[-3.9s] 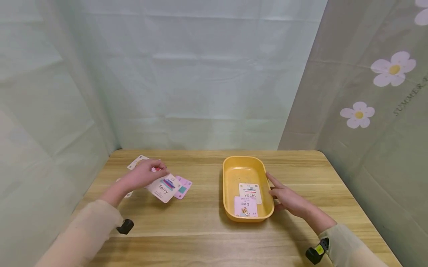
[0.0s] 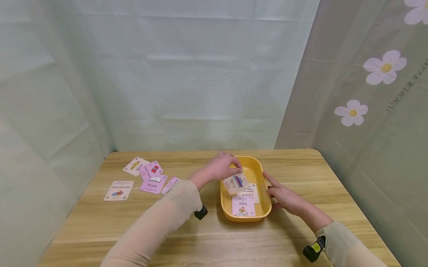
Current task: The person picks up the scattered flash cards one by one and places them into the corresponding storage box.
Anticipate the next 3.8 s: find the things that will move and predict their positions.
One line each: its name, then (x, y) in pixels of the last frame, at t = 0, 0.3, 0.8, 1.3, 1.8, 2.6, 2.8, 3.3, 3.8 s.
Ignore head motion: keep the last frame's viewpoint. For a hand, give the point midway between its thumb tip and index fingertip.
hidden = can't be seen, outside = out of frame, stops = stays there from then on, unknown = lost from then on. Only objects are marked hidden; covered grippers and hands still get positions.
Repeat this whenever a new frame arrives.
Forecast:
white ferry flash card: (235, 183) (235, 187) (235, 191) (234, 192) stops
left hand: (235, 172) (235, 176) (237, 181) (238, 183) (239, 176) (240, 162) (233, 159) (212, 157) (190, 158)

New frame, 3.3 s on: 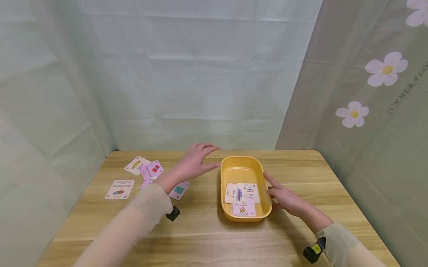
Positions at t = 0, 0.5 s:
left hand: (212, 156) (191, 157)

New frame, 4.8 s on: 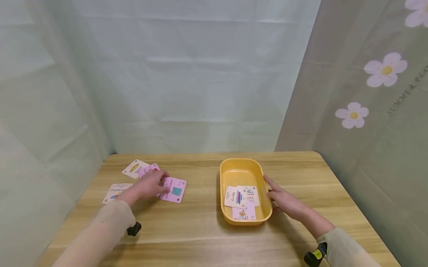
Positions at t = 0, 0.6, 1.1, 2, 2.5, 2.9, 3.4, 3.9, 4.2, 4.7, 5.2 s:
pink flash card with teal book: (173, 190) (174, 188) (173, 184) (174, 176) (176, 173) (183, 173) (194, 174) (203, 177) (213, 177) (229, 174) (241, 170)
left hand: (162, 185) (158, 181) (156, 179) (156, 172) (157, 170) (165, 170) (174, 171) (185, 171) (195, 170) (212, 166) (225, 163)

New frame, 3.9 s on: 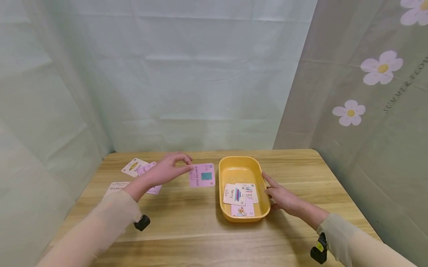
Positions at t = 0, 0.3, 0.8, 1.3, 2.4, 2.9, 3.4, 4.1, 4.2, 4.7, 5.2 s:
pink flash card with teal book: (202, 175) (212, 174) (227, 171) (240, 168) (247, 176) (246, 177) (246, 178) (244, 182) stops
left hand: (184, 169) (194, 168) (211, 164) (224, 161) (234, 167) (233, 168) (232, 168) (236, 162) (237, 161) (238, 158) (231, 157)

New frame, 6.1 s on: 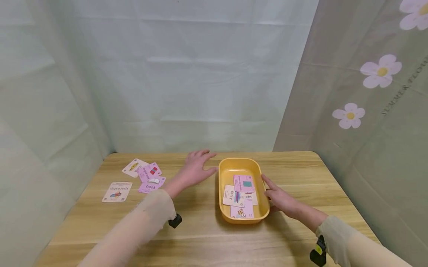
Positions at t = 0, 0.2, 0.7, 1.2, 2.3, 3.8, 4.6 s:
left hand: (210, 161) (203, 160) (188, 160) (159, 158) (135, 170) (134, 173) (134, 175)

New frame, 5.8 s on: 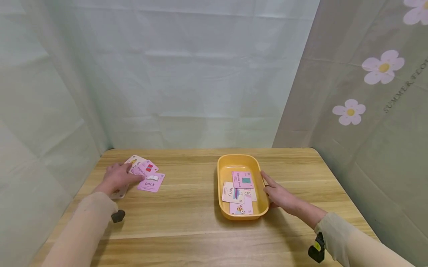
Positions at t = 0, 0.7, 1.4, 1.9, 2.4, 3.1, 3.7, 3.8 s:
pink flash card with red book: (145, 169) (144, 169) (142, 168) (143, 168) (146, 166) (146, 162) (159, 162) (160, 162)
left hand: (129, 171) (131, 173) (127, 172) (124, 165) (126, 159) (126, 157) (140, 156) (143, 157)

